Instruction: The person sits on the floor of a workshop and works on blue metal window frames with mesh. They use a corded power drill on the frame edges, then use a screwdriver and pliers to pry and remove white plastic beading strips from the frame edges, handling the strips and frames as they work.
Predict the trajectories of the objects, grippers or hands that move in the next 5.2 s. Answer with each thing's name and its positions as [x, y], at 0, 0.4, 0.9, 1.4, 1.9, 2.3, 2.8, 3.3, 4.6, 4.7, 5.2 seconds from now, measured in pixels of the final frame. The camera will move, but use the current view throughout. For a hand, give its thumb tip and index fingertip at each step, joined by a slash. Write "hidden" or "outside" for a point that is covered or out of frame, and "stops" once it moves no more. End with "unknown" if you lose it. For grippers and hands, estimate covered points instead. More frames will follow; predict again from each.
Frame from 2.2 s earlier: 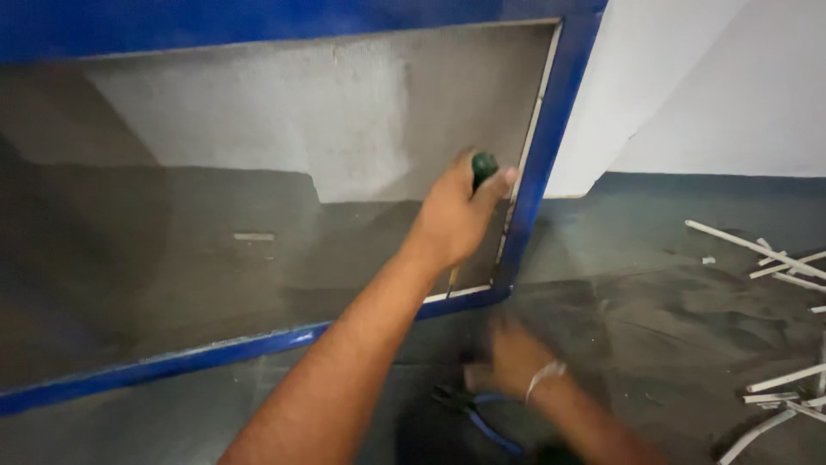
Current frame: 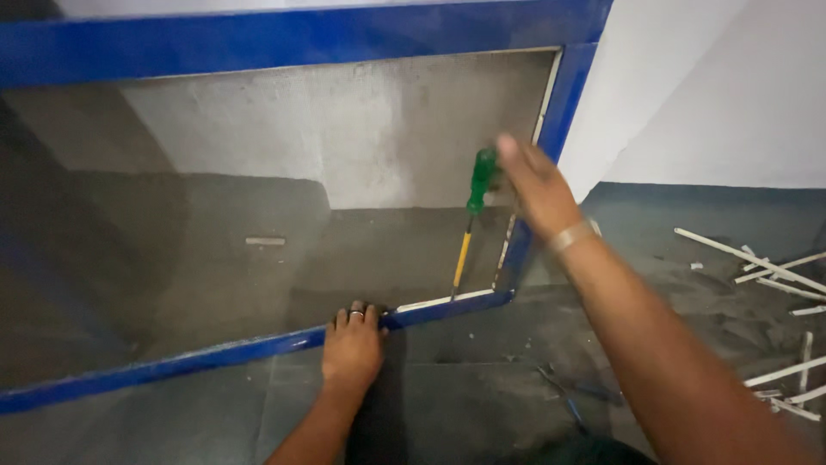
blue metal mesh window frame: [277, 200] [288, 201] [287, 200] [291, 200] [285, 199] [290, 196] [283, 197] [288, 194] [293, 192] stops
green and yellow screwdriver: [470, 226] [466, 291] [534, 344] [506, 283] [525, 369] [553, 347] [542, 347] [481, 367] stops
short white beading strip: [444, 300] [444, 300] [444, 300] [444, 300] [444, 300] [444, 300] [444, 300] [444, 300] [482, 265] [451, 287] [479, 268]
left hand: [386, 328]/[372, 304] [386, 323]/[370, 296] [384, 327]/[370, 298] [383, 329]/[369, 301] [388, 330]/[369, 304] [394, 305]/[368, 305] [392, 306]/[366, 300] [392, 315]/[375, 309] [485, 267]/[479, 265] [435, 286]/[432, 286] [477, 275]/[469, 274]
right hand: [513, 159]/[497, 166] [503, 300]/[503, 284] [602, 393]/[597, 363] [550, 297]/[543, 287] [555, 419]/[550, 423] [597, 391]/[602, 377] [595, 380]/[601, 368] [505, 296]/[523, 267] [503, 284]/[506, 274] stops

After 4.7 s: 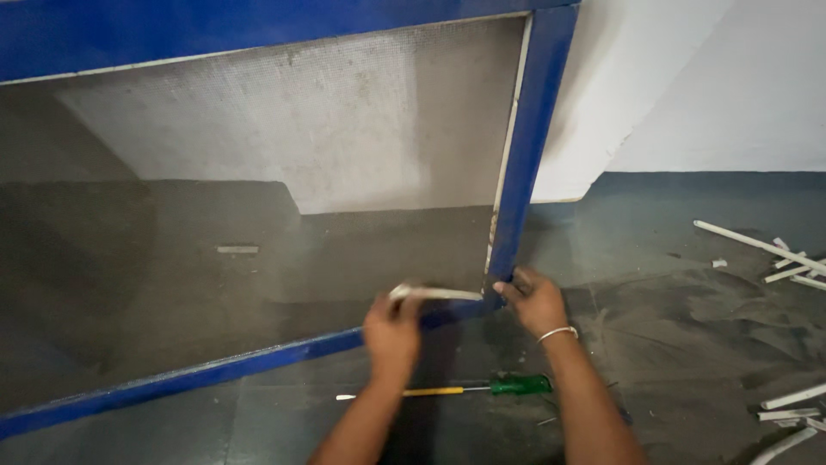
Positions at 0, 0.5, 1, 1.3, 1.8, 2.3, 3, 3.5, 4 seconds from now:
short white beading strip: [436, 293] [463, 274] [460, 286] [432, 313] [429, 314] [428, 313] [446, 276] [475, 272] [507, 314]
left hand: [419, 291]/[417, 291] [462, 280]/[455, 278] [452, 288]/[444, 285] [410, 311]/[408, 315] [400, 316]/[403, 323] [396, 311]/[397, 317] [434, 266]/[431, 258] [475, 277]/[467, 270] [490, 317]/[473, 306]
right hand: [496, 286]/[500, 277] [497, 285]/[503, 273] [494, 285]/[503, 276] [494, 286]/[505, 279] [493, 288]/[509, 287] [491, 284]/[501, 279] [494, 282]/[509, 278] [499, 283]/[510, 277] [491, 284]/[513, 289]

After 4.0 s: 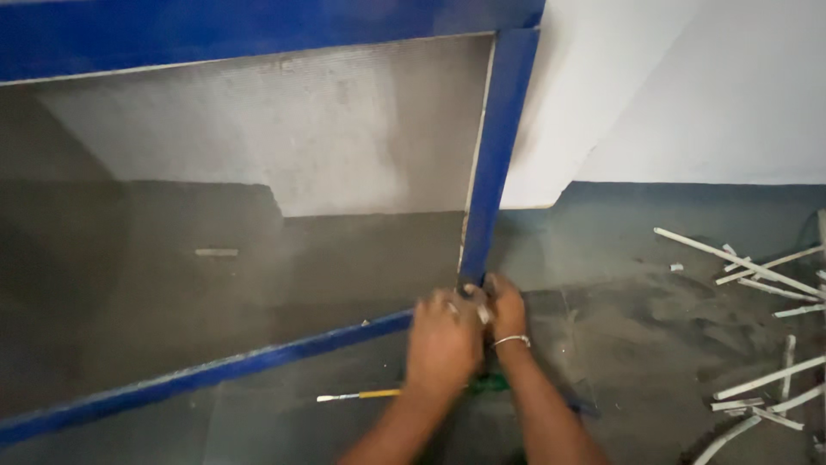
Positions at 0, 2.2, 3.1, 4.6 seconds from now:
blue metal mesh window frame: [252, 200] [305, 161] [193, 220] [193, 220]
green and yellow screwdriver: [394, 393] [394, 393] [255, 369] [215, 338]
blue-handled pliers: [581, 406] [581, 406] [531, 361] [528, 382]
short white beading strip: [478, 305] outside stops
right hand: [464, 283]/[485, 288] [571, 206]/[590, 187] [525, 374]/[533, 383] [510, 391]/[518, 409]

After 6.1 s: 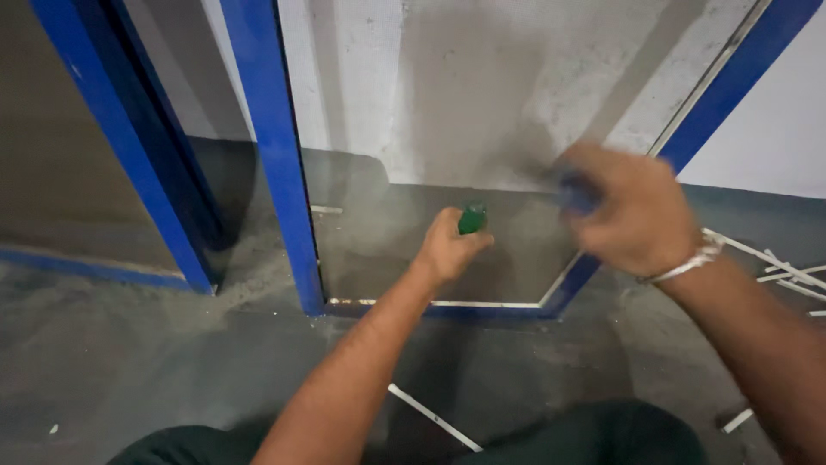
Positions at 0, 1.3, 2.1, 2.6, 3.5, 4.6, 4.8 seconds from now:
blue metal mesh window frame: [471, 142] [471, 142] [471, 142] [456, 165] [459, 168] stops
green and yellow screwdriver: [462, 236] [459, 233] [458, 235] [436, 247] [468, 245] [436, 394] [488, 366]
blue-handled pliers: [570, 189] [506, 206] [551, 352] stops
left hand: [489, 240]/[474, 244] [488, 222]/[470, 227] [480, 230]/[454, 242] [345, 305]/[309, 276] [347, 322]/[325, 299] [348, 324]/[322, 312] [349, 323]/[324, 313]
right hand: [557, 232]/[548, 200] [542, 234]/[533, 191] [477, 179]/[475, 167] [435, 152]/[425, 184] [514, 157]/[495, 187] [448, 440]/[438, 436] [524, 402]/[515, 384]

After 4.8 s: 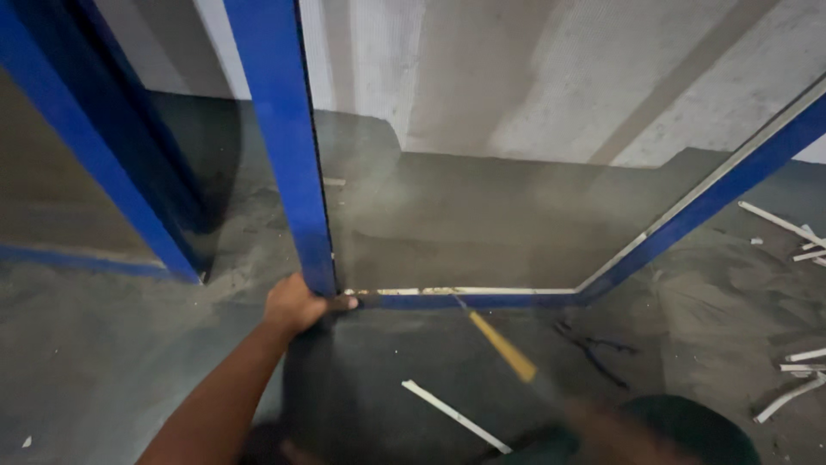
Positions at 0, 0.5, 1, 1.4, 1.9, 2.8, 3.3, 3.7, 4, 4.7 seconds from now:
blue metal mesh window frame: [503, 142] [506, 145] [494, 130] [494, 134] [495, 132] [503, 117] [504, 120] [495, 126] [498, 118] [494, 105]
green and yellow screwdriver: [527, 369] [563, 344] [563, 315] [539, 331] [534, 312] [535, 304] [534, 282] [525, 312] [481, 305] [775, 275]
right hand: [563, 405]/[550, 382] [626, 392]/[585, 348] [615, 347]/[605, 328] [568, 349]/[566, 345] [560, 323]/[563, 322] [561, 314]/[563, 306] [558, 295]/[577, 295] [543, 325]/[539, 317] [503, 314]/[514, 312] [693, 290]/[682, 293]

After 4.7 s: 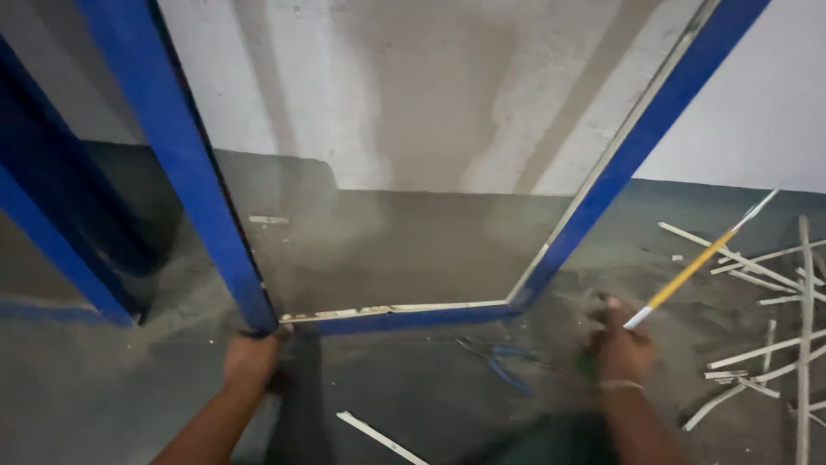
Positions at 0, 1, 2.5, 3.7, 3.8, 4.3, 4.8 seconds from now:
blue metal mesh window frame: [413, 149] [389, 149] [364, 142] [352, 142] [349, 143] [344, 139] [339, 141]
green and yellow screwdriver: [671, 287] [559, 264] [539, 268] [538, 266] [538, 265] [529, 270] [524, 267]
long stained white beading strip: [394, 309] [404, 303] [396, 278] [395, 241] [370, 294] [441, 275] [367, 308]
left hand: [297, 328]/[277, 338] [279, 290]/[283, 284] [478, 229]/[462, 229] [422, 281]/[408, 265] [376, 282]/[366, 279] [440, 293]/[433, 281] [382, 291]/[376, 289]
right hand: [608, 305]/[601, 309] [520, 289]/[524, 274] [510, 287]/[519, 276] [500, 287]/[505, 271] [500, 285]/[504, 271] [496, 283]/[506, 269] [491, 284]/[501, 273]

